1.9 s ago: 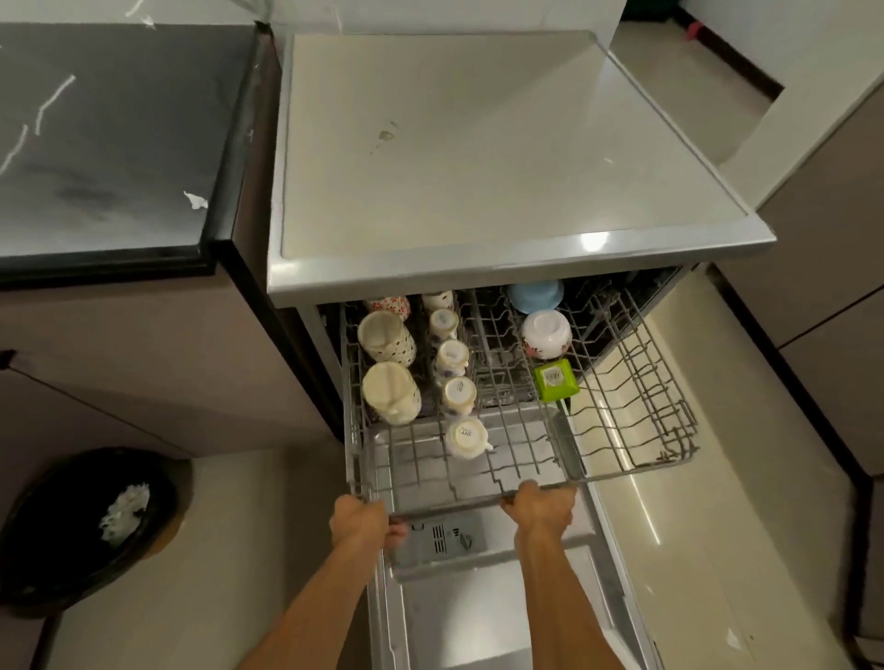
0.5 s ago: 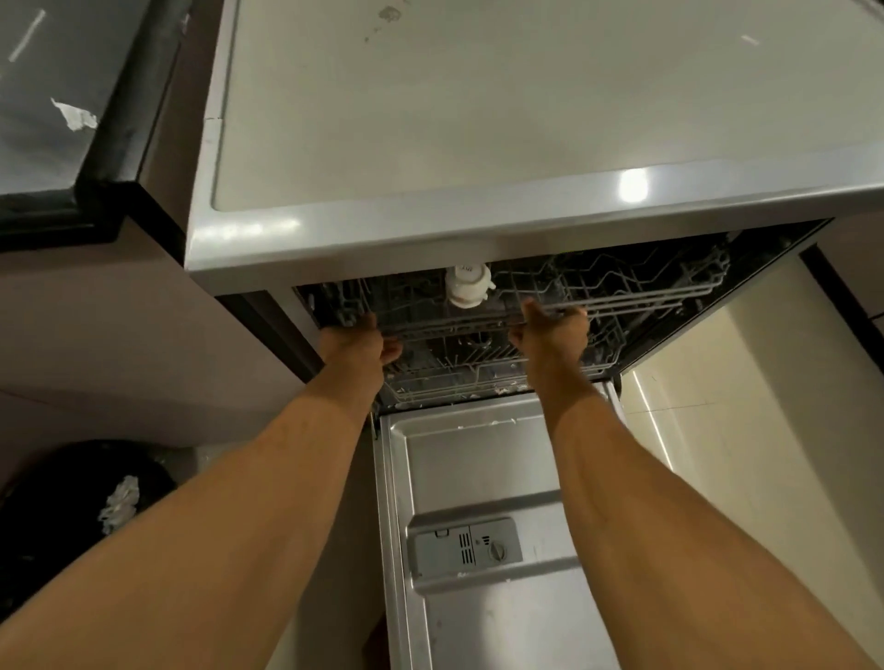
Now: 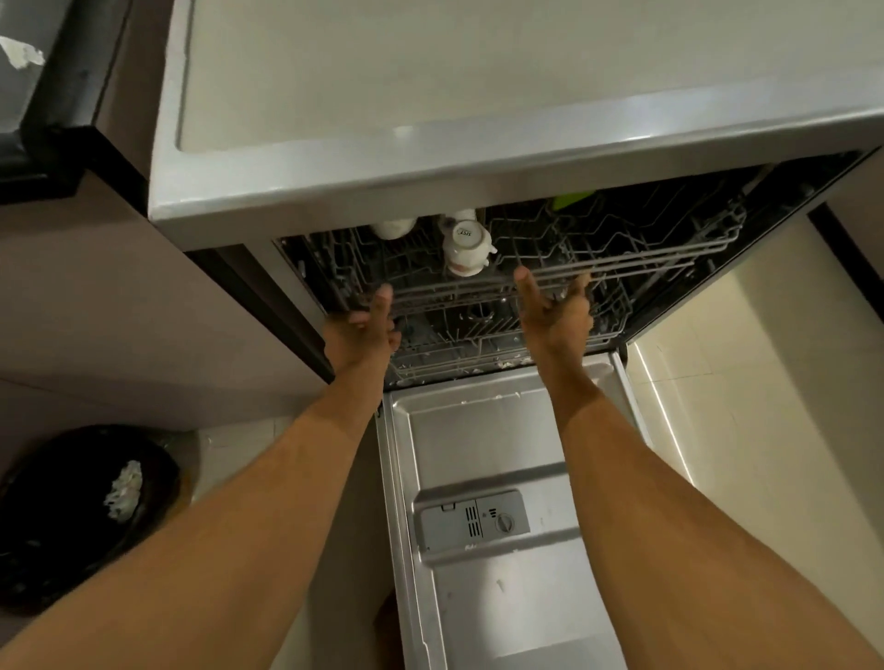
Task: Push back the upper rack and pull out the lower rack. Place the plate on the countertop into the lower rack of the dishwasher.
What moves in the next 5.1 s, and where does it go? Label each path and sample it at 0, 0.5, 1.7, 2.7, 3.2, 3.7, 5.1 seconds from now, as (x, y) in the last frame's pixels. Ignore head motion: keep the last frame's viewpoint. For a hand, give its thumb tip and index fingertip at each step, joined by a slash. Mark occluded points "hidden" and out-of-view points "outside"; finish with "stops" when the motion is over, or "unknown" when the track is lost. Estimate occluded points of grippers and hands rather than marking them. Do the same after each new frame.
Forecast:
lower dishwasher rack: (497, 338) (491, 336) (518, 426) (548, 539) (544, 569) stops
left hand: (390, 293)/(384, 315) (433, 394)/(433, 370) (441, 545)/(460, 524) outside outside (58, 647)/(94, 629) outside
right hand: (514, 272)/(549, 277) (516, 370)/(514, 348) (555, 523)/(548, 505) outside outside/(534, 667) (125, 655)/(122, 650) outside

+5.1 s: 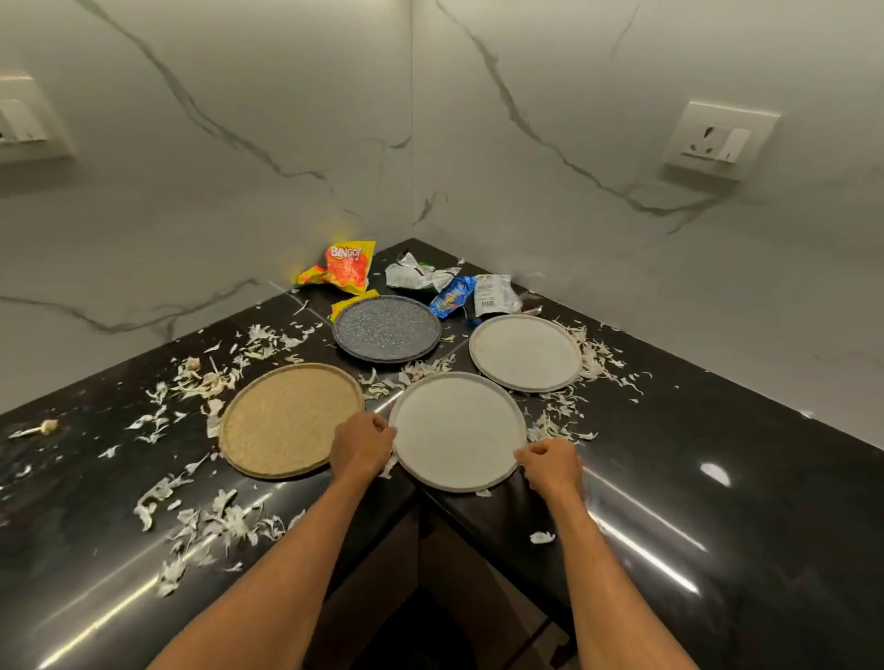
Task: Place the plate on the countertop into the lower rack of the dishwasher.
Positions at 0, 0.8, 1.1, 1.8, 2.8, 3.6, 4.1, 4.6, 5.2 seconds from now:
white round plate: (457, 430) (459, 420) (483, 410) (652, 628) outside outside outside outside outside
left hand: (393, 425)/(390, 433) (392, 401)/(395, 412) (417, 400)/(411, 397) (550, 559)/(555, 557) outside outside outside outside outside
right hand: (520, 457)/(519, 467) (519, 432)/(522, 424) (543, 437)/(553, 421) outside unknown

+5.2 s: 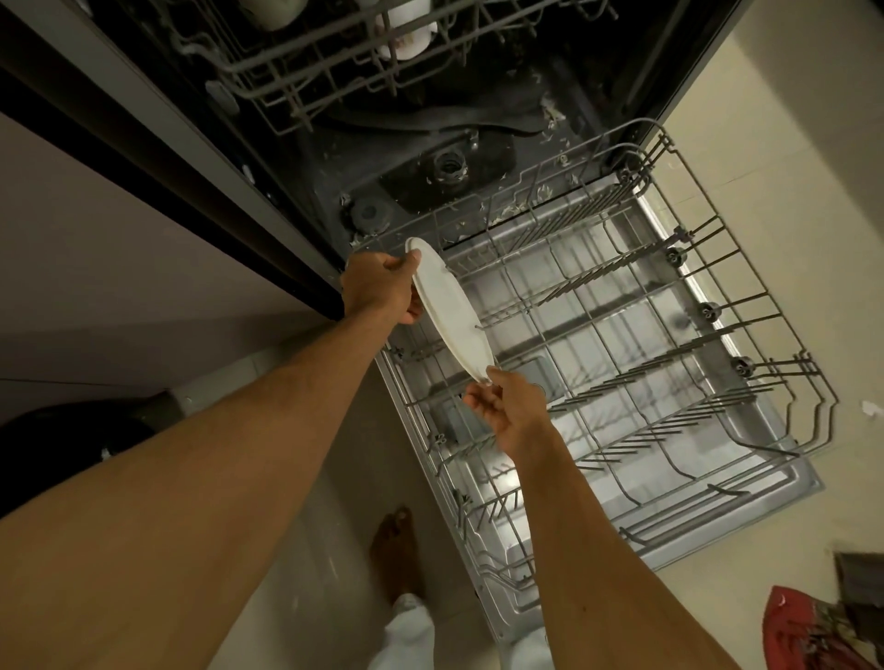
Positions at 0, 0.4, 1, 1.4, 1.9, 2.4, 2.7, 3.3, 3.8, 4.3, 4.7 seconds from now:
left hand: (418, 257)/(410, 271) (422, 288)/(405, 278) (353, 330)/(356, 328) unknown
right hand: (484, 374)/(477, 381) (472, 373)/(468, 370) (479, 418)/(468, 411) outside unknown

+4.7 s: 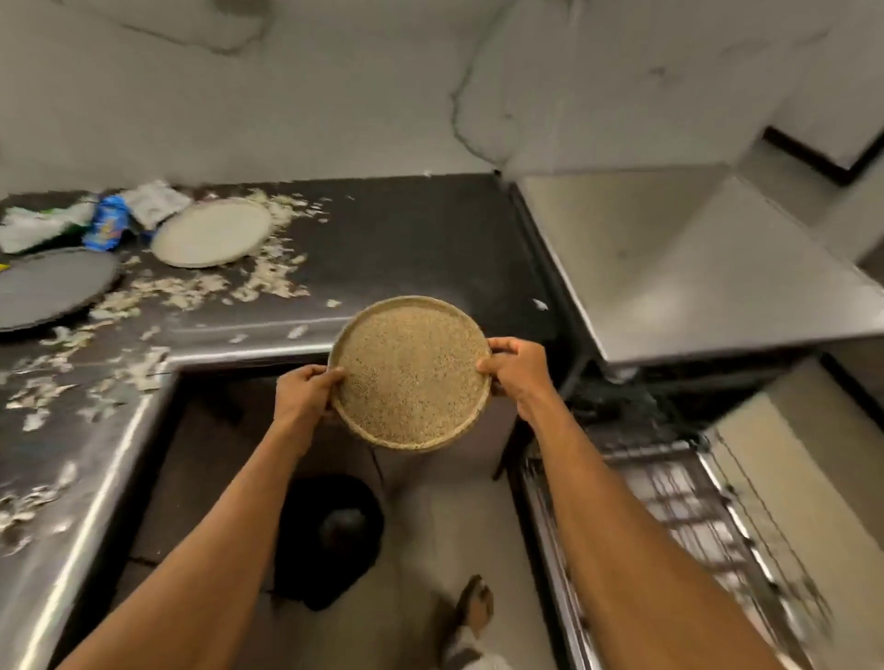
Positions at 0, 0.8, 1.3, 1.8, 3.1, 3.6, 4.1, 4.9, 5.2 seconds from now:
tan speckled plate: (410, 373) (676, 601) (642, 625) (641, 630) (698, 614) hidden hidden hidden hidden
white round plate: (213, 232) (213, 232) (213, 232) (213, 232) (213, 232) (213, 232) (213, 232) (213, 232) (250, 243)
left hand: (344, 371)/(345, 378) (651, 536)/(646, 526) (637, 569)/(637, 559) (639, 576)/(639, 572) (654, 542)/(648, 541) (553, 414)/(559, 414) (273, 297)/(275, 296) (217, 256)/(204, 256) (217, 259)/(197, 257)
right hand: (477, 373)/(479, 352) outside/(754, 665) outside outside (687, 654)/(681, 646) (586, 422)/(583, 423) (344, 283)/(338, 283) (289, 239)/(285, 231) (287, 236)/(294, 229)

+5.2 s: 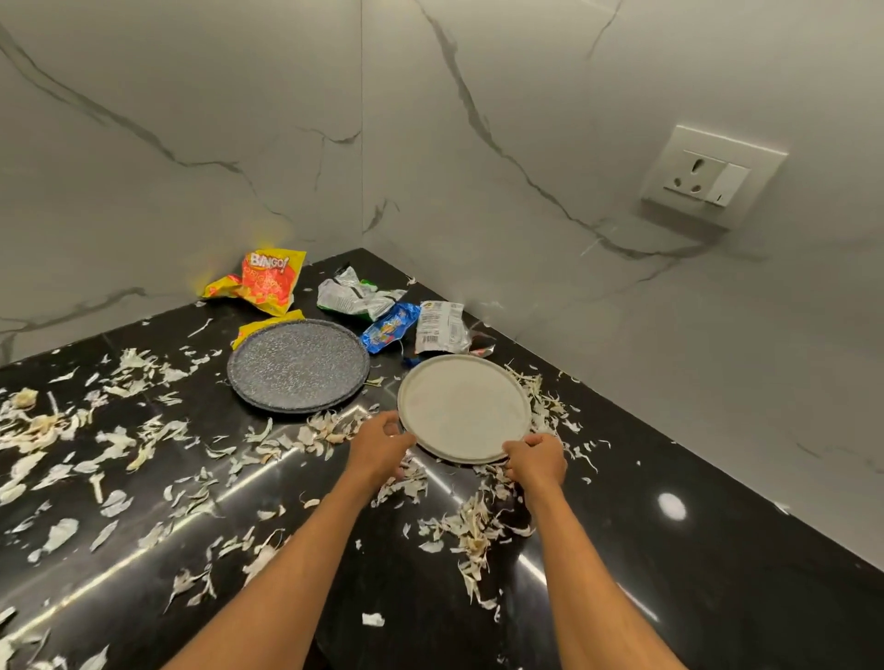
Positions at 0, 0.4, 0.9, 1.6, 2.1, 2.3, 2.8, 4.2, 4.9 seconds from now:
white round plate: (464, 407) (466, 409) (458, 397) (455, 398) (478, 443) (467, 490) outside hidden hidden
left hand: (413, 437)/(399, 412) (418, 428)/(403, 402) (401, 402)/(387, 391) (391, 384)/(389, 390) (406, 423)/(398, 432) (392, 476)/(382, 469) outside unknown
right hand: (505, 447)/(518, 442) (508, 434)/(518, 440) (512, 410)/(516, 404) (529, 422)/(529, 417) (558, 495)/(560, 490) (554, 564)/(553, 557) outside unknown

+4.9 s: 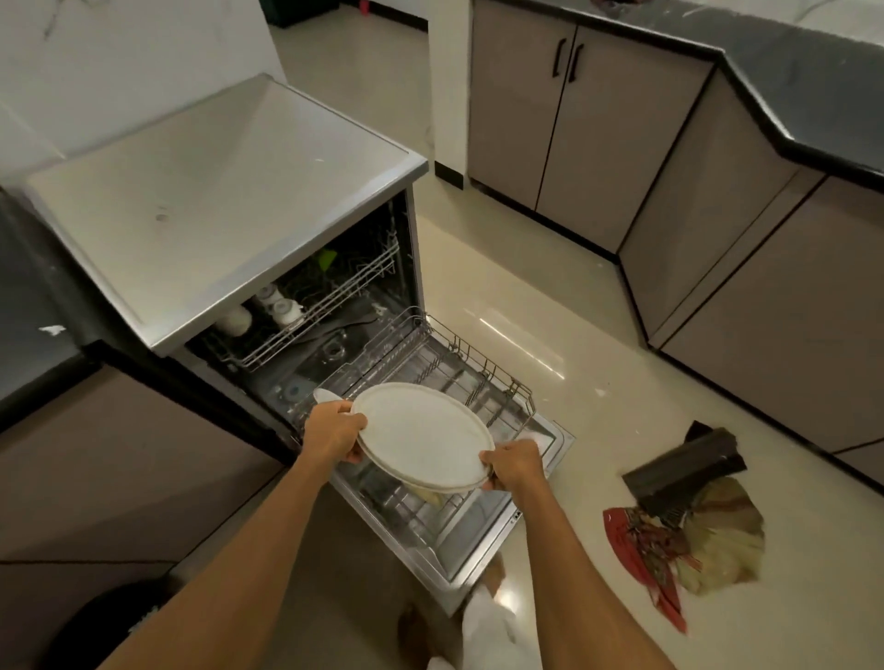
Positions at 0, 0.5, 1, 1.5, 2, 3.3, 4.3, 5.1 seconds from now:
white round plate: (423, 437) (440, 422) (439, 417) (456, 413) (461, 416) (349, 475) hidden hidden
left hand: (361, 420)/(362, 417) (399, 396)/(398, 389) (411, 394)/(410, 391) (433, 385)/(434, 389) (439, 394)/(441, 387) (19, 520)/(35, 508) outside outside
right hand: (481, 458)/(486, 461) (479, 462)/(478, 468) (472, 449)/(467, 449) (484, 427)/(478, 436) (494, 423)/(489, 437) (86, 492)/(76, 503) outside outside

